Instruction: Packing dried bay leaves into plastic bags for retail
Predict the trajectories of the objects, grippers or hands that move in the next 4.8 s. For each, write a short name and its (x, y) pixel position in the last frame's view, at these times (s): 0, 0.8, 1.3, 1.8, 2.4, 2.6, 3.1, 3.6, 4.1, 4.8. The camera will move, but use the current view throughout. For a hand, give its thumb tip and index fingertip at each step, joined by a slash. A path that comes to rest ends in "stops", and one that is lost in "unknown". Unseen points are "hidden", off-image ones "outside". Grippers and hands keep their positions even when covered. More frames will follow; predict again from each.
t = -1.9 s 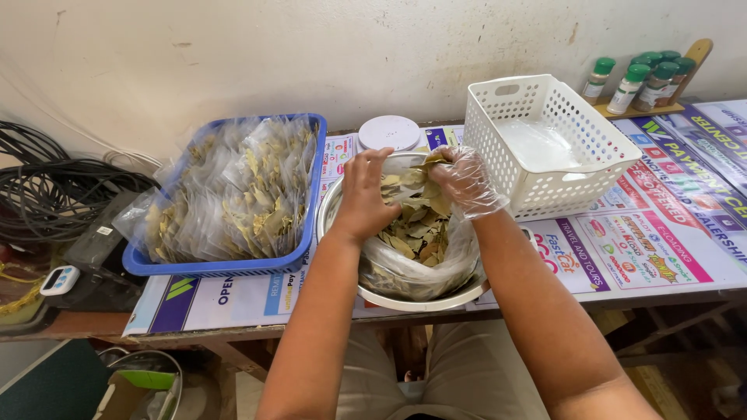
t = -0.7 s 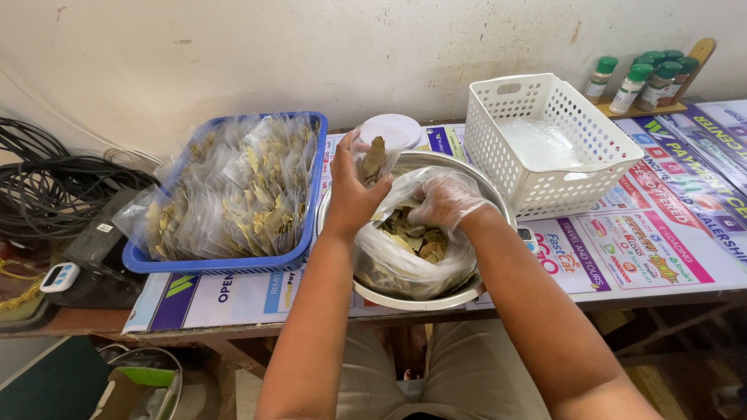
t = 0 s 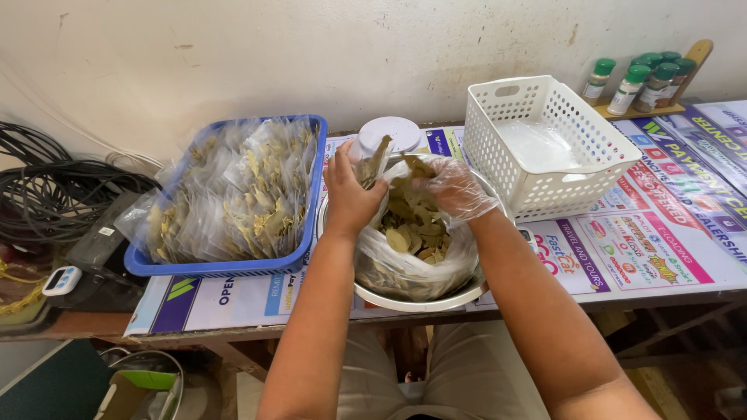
small clear plastic bag: (377, 162) (405, 187) (411, 188) (409, 186) (414, 184) (410, 180) (410, 162) (394, 169) (389, 175) (354, 153)
handful of dried bay leaves: (377, 160) (409, 189) hidden hidden hidden hidden hidden hidden hidden hidden
handful of dried bay leaves: (420, 170) (454, 144) (453, 143) (447, 145) (447, 149) (433, 154) (430, 154) (418, 158) (407, 169) (359, 153)
left hand: (384, 184)/(354, 142) (412, 212)/(395, 169) (412, 208)/(400, 171) (410, 203)/(402, 176) (406, 208)/(408, 174) (404, 200)/(402, 178) (407, 193)/(394, 158) (407, 182)/(402, 173) (401, 183)/(395, 170) (364, 157)/(351, 149)
right hand: (403, 181)/(405, 178) (452, 134)/(460, 131) (445, 125)/(453, 117) (444, 134)/(448, 119) (449, 129)/(453, 124) (428, 140)/(433, 133) (436, 138)/(441, 139) (425, 151)/(432, 147) (402, 170)/(404, 168) (450, 142)/(452, 131)

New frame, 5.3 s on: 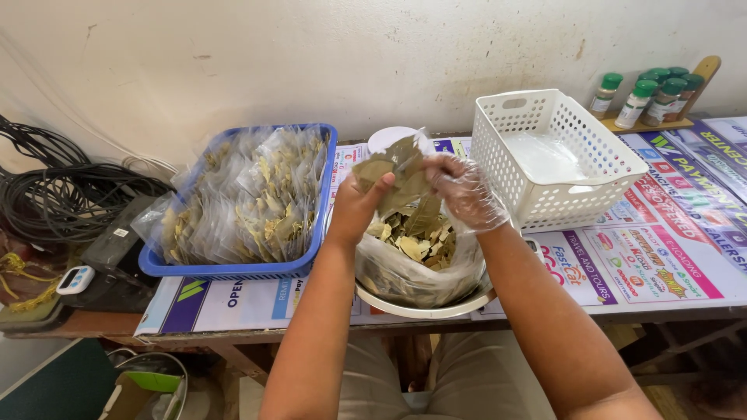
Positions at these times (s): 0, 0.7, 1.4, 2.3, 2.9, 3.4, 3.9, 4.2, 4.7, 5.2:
small clear plastic bag: (393, 169) (359, 168) (292, 152) (298, 147) hidden hidden hidden hidden hidden hidden
small clear plastic bag: hidden hidden hidden hidden hidden (550, 154) (468, 85) (407, 112) (380, 145) (401, 149)
handful of dried bay leaves: (397, 170) (362, 168) (292, 154) hidden hidden hidden hidden hidden hidden hidden
left hand: (395, 174)/(383, 162) (368, 168)/(362, 166) (301, 171)/(297, 150) (320, 172)/(313, 145) (388, 188)/(373, 166) (394, 198)/(372, 175) (419, 184)/(375, 171) (410, 161)/(416, 148) (379, 156)/(374, 166) (410, 172)/(398, 175)
right hand: (422, 174)/(417, 163) (437, 160)/(436, 144) (424, 165)/(420, 159) (418, 170)/(415, 169) (531, 178)/(554, 139) (546, 140)/(555, 146) (485, 102)/(475, 99) (450, 132)/(443, 135) (447, 144)/(437, 155) (427, 153)/(431, 155)

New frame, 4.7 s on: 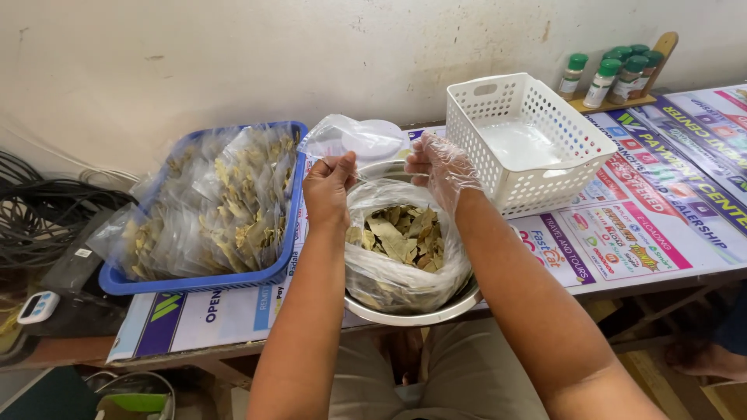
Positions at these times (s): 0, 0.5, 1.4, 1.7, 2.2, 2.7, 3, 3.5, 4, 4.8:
small clear plastic bag: (354, 140) (376, 142) (390, 172) (383, 161) (361, 155) (363, 159) (343, 152) (363, 165) (388, 186) (390, 185)
handful of dried bay leaves: hidden hidden hidden hidden hidden hidden (390, 211) (412, 160) (462, 124) (428, 136)
left hand: (353, 152)/(349, 162) (386, 166)/(374, 170) (405, 210)/(390, 137) (381, 194)/(355, 135) (378, 182)/(333, 131) (381, 182)/(336, 130) (369, 173)/(309, 127) (379, 188)/(331, 131) (388, 208)/(373, 138) (393, 209)/(374, 141)
right hand: (422, 134)/(412, 147) (402, 145)/(407, 146) (389, 167)/(381, 165) (422, 136)/(415, 148) (382, 249)/(402, 224) (385, 256)/(385, 231) (385, 225)/(378, 211) (400, 166)/(401, 141) (461, 116)/(461, 108) (416, 132)/(424, 113)

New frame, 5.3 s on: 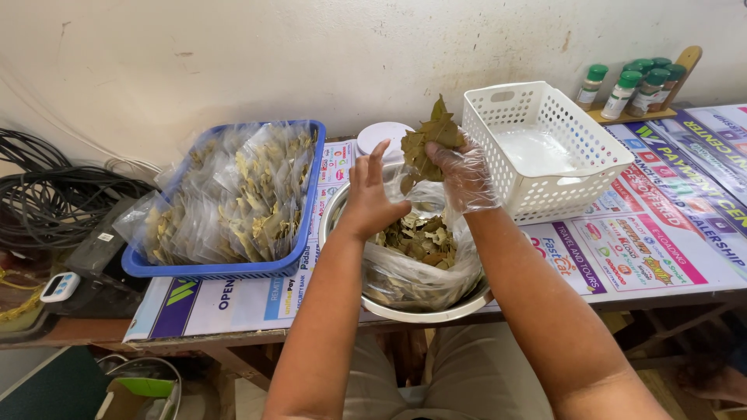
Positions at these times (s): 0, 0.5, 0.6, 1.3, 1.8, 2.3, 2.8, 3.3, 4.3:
small clear plastic bag: (402, 187) (402, 184) (402, 184) (408, 179) (411, 182) (398, 160) (369, 147) (363, 141) (365, 212)
handful of dried bay leaves: (430, 145) (427, 153) (427, 152) (416, 173) (413, 181) (401, 160) (377, 147) (367, 139) (365, 212)
left hand: (402, 208)/(387, 142) (401, 211)/(392, 145) (400, 210)/(390, 145) (400, 208)/(392, 145) (402, 213)/(399, 147) (401, 174)/(355, 133) (351, 152)/(347, 146) (343, 148)/(335, 143) (345, 224)/(317, 201)
right hand: (416, 143)/(425, 128) (412, 147)/(419, 129) (410, 148)/(420, 130) (428, 138)/(419, 133) (418, 152)/(423, 150) (412, 151)/(417, 146) (426, 160)/(425, 174) (414, 268)/(403, 249) (432, 202)/(432, 195)

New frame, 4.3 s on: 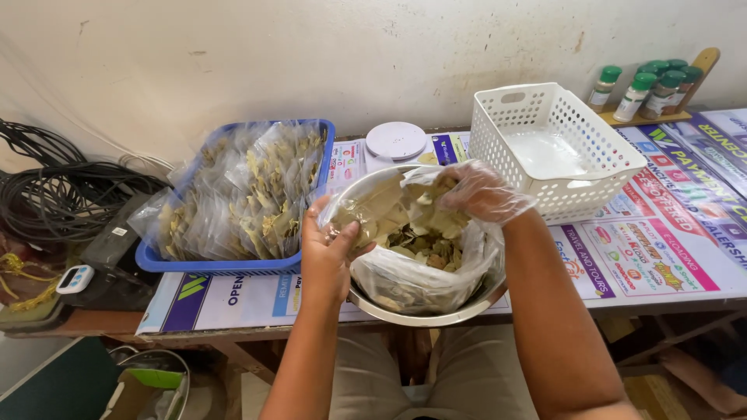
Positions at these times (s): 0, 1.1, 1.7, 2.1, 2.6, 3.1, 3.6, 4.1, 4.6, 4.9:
small clear plastic bag: (373, 210) (387, 210) (390, 210) (389, 210) (388, 206) (384, 209) (359, 199) (402, 227) (349, 122) (323, 107)
handful of dried bay leaves: (373, 210) (385, 214) (384, 214) (386, 211) (386, 207) (382, 209) (359, 199) (402, 227) (349, 122) (323, 107)
handful of dried bay leaves: (432, 198) (434, 187) (422, 197) (421, 190) (409, 195) hidden hidden hidden hidden hidden
left hand: (354, 222)/(327, 199) (373, 230)/(352, 194) (372, 227)/(350, 194) (379, 230)/(362, 197) (373, 227)/(354, 195) (380, 232)/(363, 196) (363, 220)/(339, 192) (399, 244)/(387, 193) (343, 132)/(343, 126) (314, 107)/(316, 112)
right hand: (441, 202)/(441, 195) (412, 193)/(416, 185) (415, 207)/(414, 201) (405, 196)/(403, 188) (427, 186)/(415, 175) (407, 194)/(398, 187) (392, 201)/(413, 166) (429, 215)/(421, 209) (441, 208)/(440, 177) (449, 209)/(442, 185)

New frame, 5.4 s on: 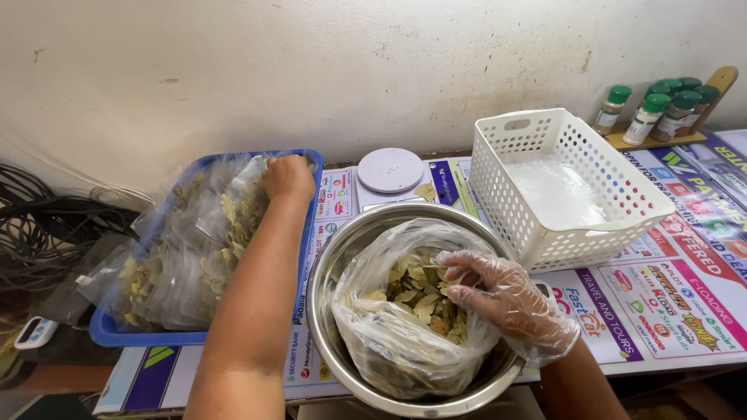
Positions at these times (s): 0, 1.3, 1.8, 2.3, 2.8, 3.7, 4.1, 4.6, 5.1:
small clear plastic bag: hidden hidden (558, 189) (504, 109) (434, 193) (435, 193) (440, 200) (455, 267) (443, 274)
left hand: (299, 173)/(303, 175) (383, 259)/(357, 231) (395, 244)/(368, 233) (388, 223)/(365, 222) (430, 208)/(394, 147) (412, 197)/(411, 197) (435, 209)/(437, 196) (431, 195)/(432, 219) (448, 196)/(457, 215)
right hand: (446, 291)/(440, 263) (546, 200)/(552, 174) (553, 179)/(556, 172) (529, 122)/(533, 129) (464, 188)/(460, 200) (468, 213)/(462, 187) (453, 215)/(447, 172) (468, 220)/(470, 207) (486, 248)/(468, 252)

